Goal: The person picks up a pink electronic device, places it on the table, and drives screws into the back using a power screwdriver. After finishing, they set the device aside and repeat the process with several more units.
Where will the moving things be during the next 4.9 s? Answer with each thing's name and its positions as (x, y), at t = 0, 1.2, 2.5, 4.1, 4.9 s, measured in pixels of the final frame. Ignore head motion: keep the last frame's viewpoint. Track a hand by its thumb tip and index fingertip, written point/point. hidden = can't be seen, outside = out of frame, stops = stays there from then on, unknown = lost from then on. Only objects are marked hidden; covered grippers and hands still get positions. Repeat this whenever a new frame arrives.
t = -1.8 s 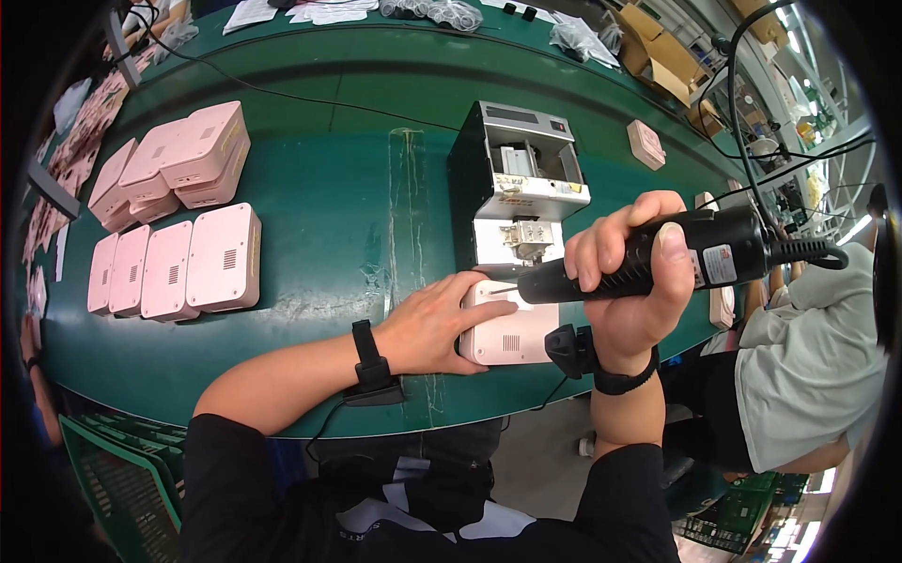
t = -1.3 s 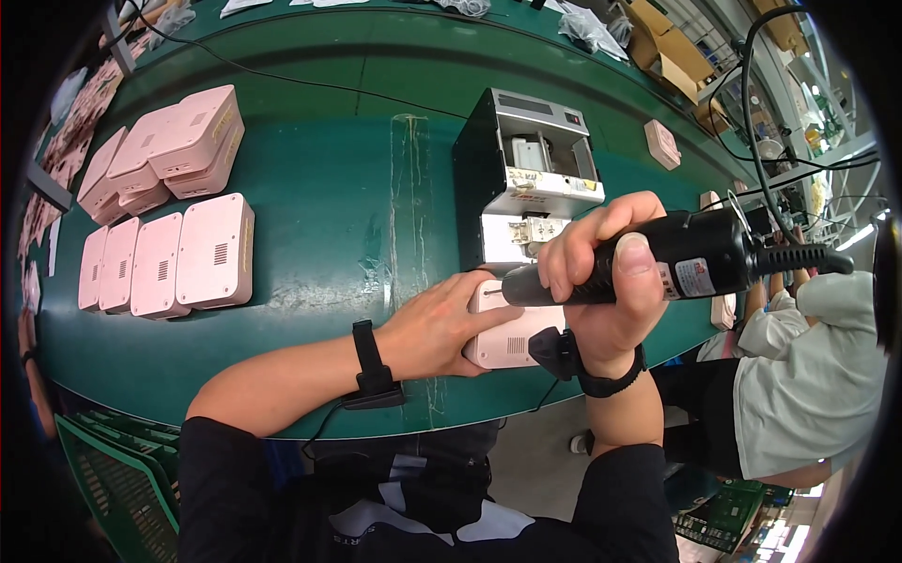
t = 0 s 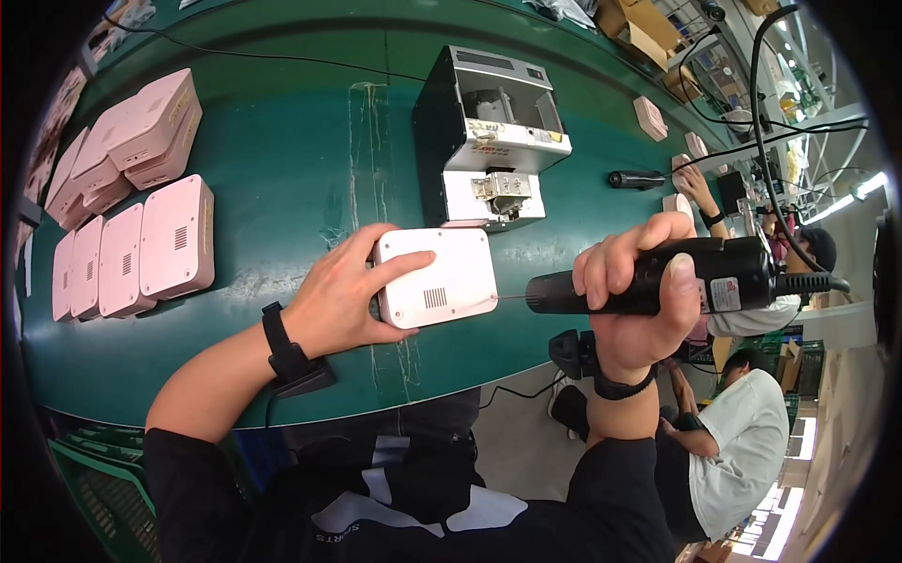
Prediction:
black power screwdriver: (651, 279) (649, 252) (650, 179) (335, 327) (713, 362)
pink electronic device: (437, 277) (424, 271) (423, 278) (668, 382) (417, 311)
left hand: (401, 326)/(431, 258) (404, 327)/(427, 257) (414, 337)/(434, 258) (566, 364)/(635, 345) (395, 338)/(408, 265)
right hand: (687, 261)/(647, 238) (702, 222)/(648, 203) (694, 144)/(656, 130) (318, 359)/(360, 313) (782, 386)/(723, 307)

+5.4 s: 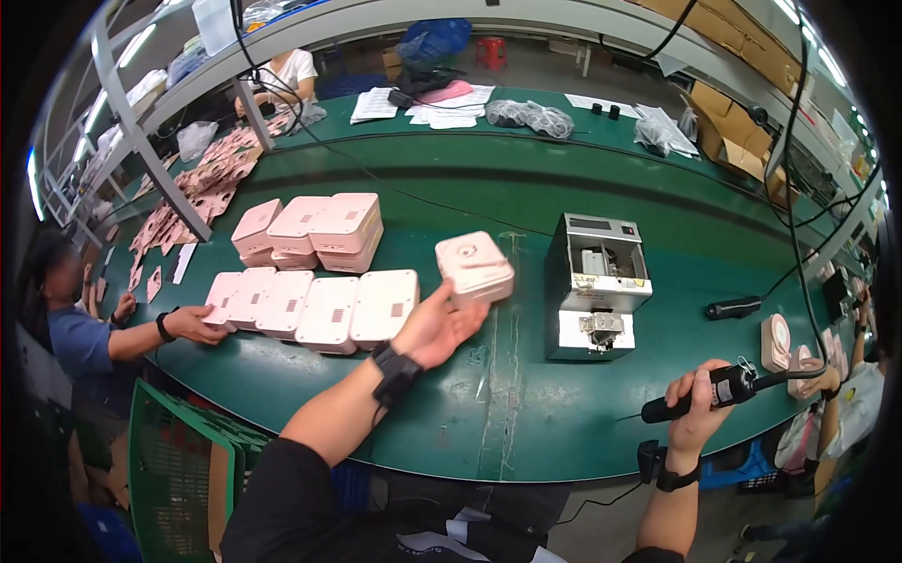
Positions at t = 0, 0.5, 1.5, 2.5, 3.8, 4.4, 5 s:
black power screwdriver: (698, 396) (706, 392) (712, 362) (672, 343) (642, 326) (660, 341) (674, 326)
pink electronic device: (474, 269) (682, 240) stops
pink electronic device: (385, 307) (385, 307) (564, 397) (534, 380) (526, 378) (536, 383) hidden
left hand: (450, 281)/(479, 291) (513, 324)/(499, 283) (523, 439)/(554, 383) (520, 437)/(547, 379) (526, 438)/(548, 380) (523, 442)/(549, 387) unknown
right hand: (701, 371)/(702, 367) (719, 365)/(716, 363) (724, 330)/(714, 330) (683, 318)/(667, 318) (651, 302)/(633, 298) (664, 308)/(648, 302) (683, 293)/(671, 287)

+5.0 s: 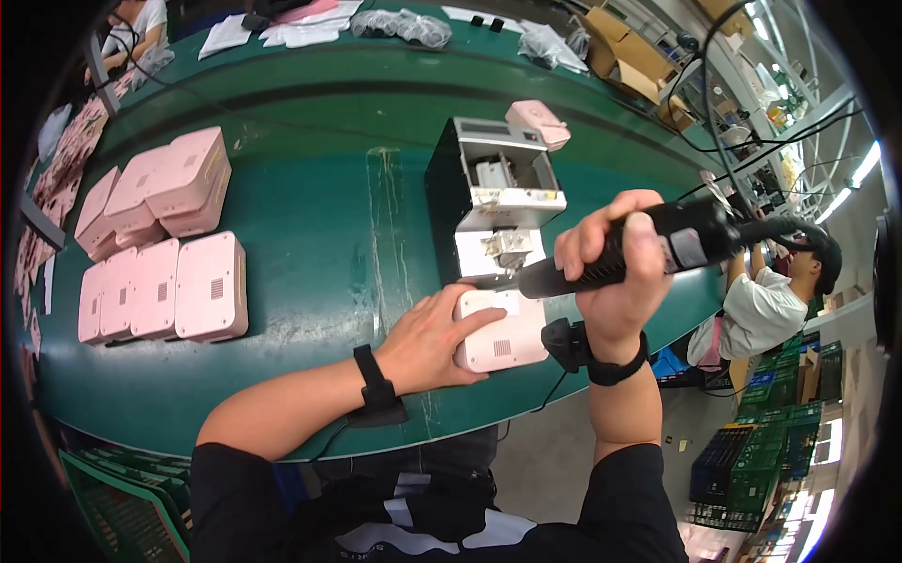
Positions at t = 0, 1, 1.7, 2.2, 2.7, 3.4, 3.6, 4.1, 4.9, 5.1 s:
black power screwdriver: (627, 251) (603, 242) (646, 299) (621, 323) (653, 259) (626, 214) (627, 296) (592, 346) (625, 214) (611, 288)
pink electronic device: hidden (496, 327) (460, 326) (459, 322) (462, 328) (457, 331) (450, 327) (447, 327) (450, 326) (441, 328)
right hand: (640, 213)/(616, 204) (579, 210)/(563, 202) (674, 266)/(638, 258) (643, 314)/(615, 295) (675, 227)/(648, 215) (642, 172)/(618, 174) (677, 269)/(632, 255) (621, 355)/(592, 306) (650, 169)/(616, 167) (669, 251)/(616, 241)

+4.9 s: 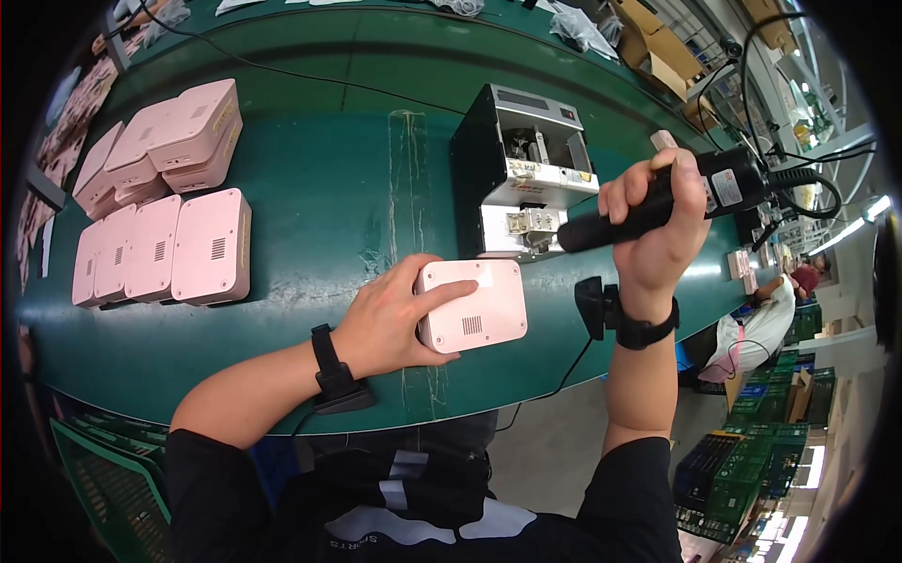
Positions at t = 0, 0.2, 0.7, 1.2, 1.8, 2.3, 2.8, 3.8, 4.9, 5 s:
black power screwdriver: (662, 204) (650, 280) (552, 378) (531, 370) (665, 290) (660, 299) (656, 306) (669, 285) (661, 260) (659, 254)
pink electronic device: (472, 304) (470, 303) (472, 301) (474, 299) (392, 272) (326, 152) (540, 80) stops
pink electronic device: (211, 246) (211, 246) (211, 246) (211, 246) (211, 246) (211, 246) (211, 246) (497, 329) (492, 322) (491, 319)
left hand: (447, 351)/(472, 288) (448, 350)/(472, 287) (453, 347)/(470, 285) (454, 345)/(470, 283) (353, 267)/(382, 269) (340, 172)/(349, 173) (323, 275)/(295, 204) (449, 371)/(495, 301) (443, 367)/(483, 296) (443, 364)/(483, 293)
right hand: (693, 162)/(657, 155) (714, 250)/(660, 231) (588, 433)/(566, 318) (556, 426)/(547, 320) (688, 265)/(675, 254) unknown

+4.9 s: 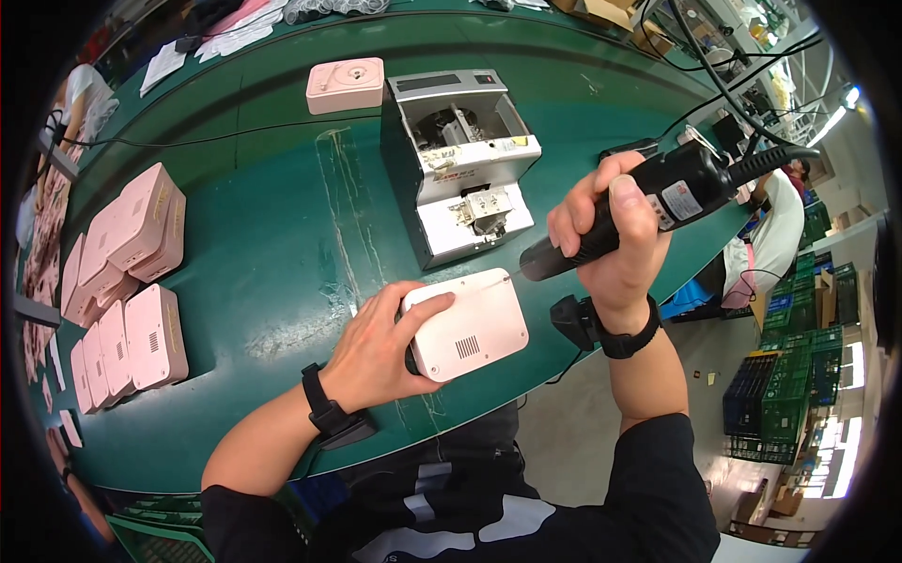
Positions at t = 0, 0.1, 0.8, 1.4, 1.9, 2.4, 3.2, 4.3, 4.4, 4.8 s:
black power screwdriver: (627, 214) (624, 207) (611, 151) (574, 179) (639, 179) (608, 196) (490, 236) (649, 225) (654, 238) (637, 274)
pink electronic device: (465, 324) (464, 320) (463, 313) (458, 308) (465, 323) (458, 325) (454, 322) (443, 303) (442, 308) (446, 310)
left hand: (435, 376)/(450, 297) (434, 374)/(450, 294) (440, 364)/(450, 293) (442, 362)/(452, 290) (443, 371)/(457, 302) (446, 369)/(460, 302) (443, 374)/(463, 308) (431, 357)/(441, 287) stops
right hand: (619, 178)/(599, 177) (617, 172)/(599, 171) (595, 99)/(574, 104) (536, 145)/(527, 160) (629, 126)/(604, 130) (610, 133)/(566, 140) (496, 214)/(468, 190) (665, 169)/(625, 167) (674, 185)/(633, 181) (666, 246)/(622, 232)

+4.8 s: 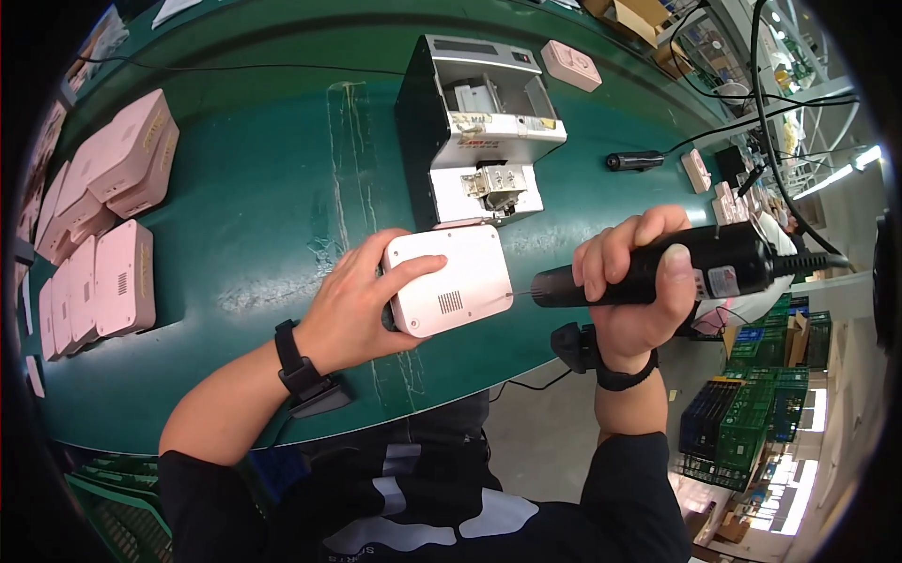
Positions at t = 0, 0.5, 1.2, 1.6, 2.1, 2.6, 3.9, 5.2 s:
black power screwdriver: (654, 272) (659, 244) (658, 301) (616, 322) (660, 291) (640, 235) (772, 333) (663, 241)
pink electronic device: (448, 280) (448, 276) (441, 274) (439, 279) (443, 277) (442, 276) (462, 314) (268, 34)
left hand: (414, 330)/(443, 259) (414, 328)/(442, 256) (425, 329)/(443, 255) (424, 330)/(442, 259) (424, 332)/(442, 259) (430, 333)/(442, 257) (424, 361)/(448, 262) (307, 224)/(280, 162)
right hand: (688, 250)/(644, 229) (699, 217)/(653, 203) (745, 293)/(683, 235) (689, 359)/(637, 274) (733, 283)/(669, 236) (720, 196)/(649, 174) (846, 359)/(828, 317) (680, 213)/(666, 210)

